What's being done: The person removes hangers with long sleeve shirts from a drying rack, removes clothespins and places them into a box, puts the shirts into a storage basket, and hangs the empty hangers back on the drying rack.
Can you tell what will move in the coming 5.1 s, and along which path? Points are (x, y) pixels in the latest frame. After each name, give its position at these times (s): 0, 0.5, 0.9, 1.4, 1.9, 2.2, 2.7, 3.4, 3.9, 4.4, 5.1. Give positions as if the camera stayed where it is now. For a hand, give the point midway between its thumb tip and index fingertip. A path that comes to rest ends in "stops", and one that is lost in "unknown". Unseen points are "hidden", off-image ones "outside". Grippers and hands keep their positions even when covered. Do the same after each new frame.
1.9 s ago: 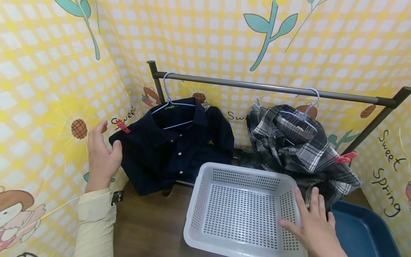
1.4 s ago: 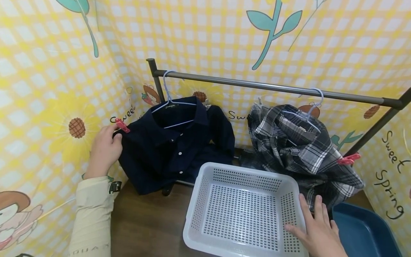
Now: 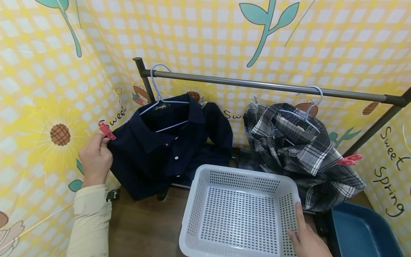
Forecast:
navy long sleeve shirt: (171, 150) (172, 150) (173, 156) (176, 155) (186, 151) (193, 146) (205, 158) (216, 173) (218, 177) stops
light blue wire hanger: (161, 104) (162, 105) (166, 115) (168, 112) (165, 103) (164, 103) (192, 124) (213, 146) (221, 152) (221, 152) (217, 150)
red clothespin: (107, 131) (106, 134) (108, 143) (109, 140) (110, 133) (114, 133) (134, 139) (151, 147) (158, 150) stops
pale gray clothespin: hidden (207, 102) (215, 115) (222, 113) (233, 104) (239, 103) (260, 136) (275, 168) (278, 173) (294, 178) (347, 229)
left hand: (103, 136) (102, 138) (104, 145) (106, 143) (110, 137) (115, 137) (132, 143) (148, 152) (154, 155) stops
right hand: (284, 216) (284, 216) (284, 216) (283, 216) (282, 215) (282, 215) (283, 208) (285, 181) (269, 172) (288, 176) (332, 228)

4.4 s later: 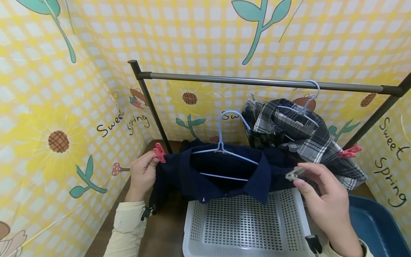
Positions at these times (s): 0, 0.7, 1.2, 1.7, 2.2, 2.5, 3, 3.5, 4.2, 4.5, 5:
navy long sleeve shirt: (221, 176) (220, 176) (220, 175) (221, 176) (223, 176) (223, 176) (223, 178) (222, 178) (234, 178) (233, 178) (231, 180)
light blue wire hanger: (221, 151) (216, 150) (216, 152) (219, 151) (221, 151) (221, 152) (222, 154) (223, 154) (228, 157) (230, 158) (233, 160)
red clothespin: (160, 153) (158, 154) (158, 156) (158, 157) (160, 157) (161, 159) (160, 161) (162, 161) (165, 166) (165, 164) (168, 168)
pale gray clothespin: (295, 173) (350, 223) hidden hidden hidden hidden hidden (354, 250) stops
left hand: (155, 158) (153, 160) (153, 162) (153, 162) (154, 162) (155, 163) (155, 166) (157, 166) (161, 168) (161, 169) (163, 172)
right hand: (289, 172) (336, 222) unknown

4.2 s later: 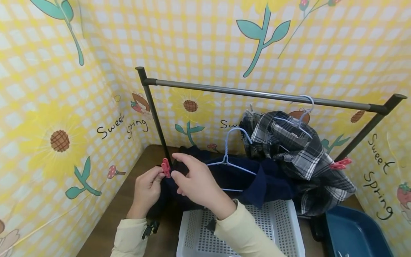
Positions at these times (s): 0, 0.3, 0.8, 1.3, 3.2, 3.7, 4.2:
navy long sleeve shirt: (231, 184) (230, 184) (228, 185) (230, 186) (224, 185) stops
red clothespin: (166, 168) (167, 167) (169, 171) (174, 171) hidden hidden (344, 241)

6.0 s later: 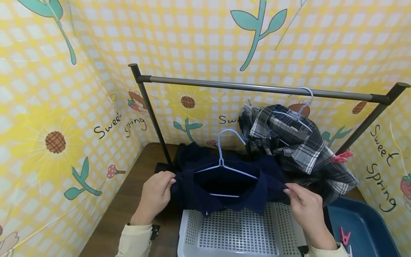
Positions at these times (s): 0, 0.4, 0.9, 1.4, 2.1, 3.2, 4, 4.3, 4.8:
navy long sleeve shirt: (223, 186) (222, 187) (223, 189) (221, 187) (222, 185) (222, 194) (219, 195) stops
light blue wire hanger: (222, 166) (202, 179) (203, 177) (190, 175) (182, 171) (213, 174) (261, 155) (273, 139) (238, 128)
left hand: (168, 178) (182, 183) (186, 182) (175, 177) (163, 170) (174, 181) (155, 178) (155, 177) (164, 179)
right hand: (275, 185) (261, 193) (259, 196) (274, 191) (270, 195) (278, 187) (336, 181) (342, 177) (281, 139)

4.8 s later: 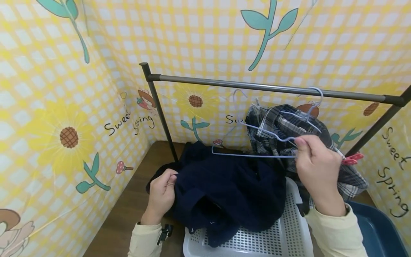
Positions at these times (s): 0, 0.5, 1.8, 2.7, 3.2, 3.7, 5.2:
navy long sleeve shirt: (225, 193) (224, 192) (225, 189) (233, 185) (229, 195) (226, 193) (241, 202)
light blue wire hanger: (245, 127) (220, 113) (212, 112) stops
left hand: (171, 176) (172, 177) (173, 175) (203, 182) (208, 223) (166, 215) (220, 214)
right hand: (289, 139) (264, 130) (225, 226) (290, 189) (269, 239) (237, 235) outside

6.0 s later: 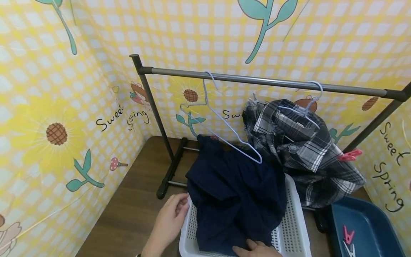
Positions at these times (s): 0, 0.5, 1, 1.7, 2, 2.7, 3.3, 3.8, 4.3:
navy long sleeve shirt: (236, 200) (232, 200) (232, 202) (228, 201) stops
right hand: outside (253, 178) (254, 171) (242, 210) (241, 221) (234, 218) (233, 167) (239, 165) (235, 186)

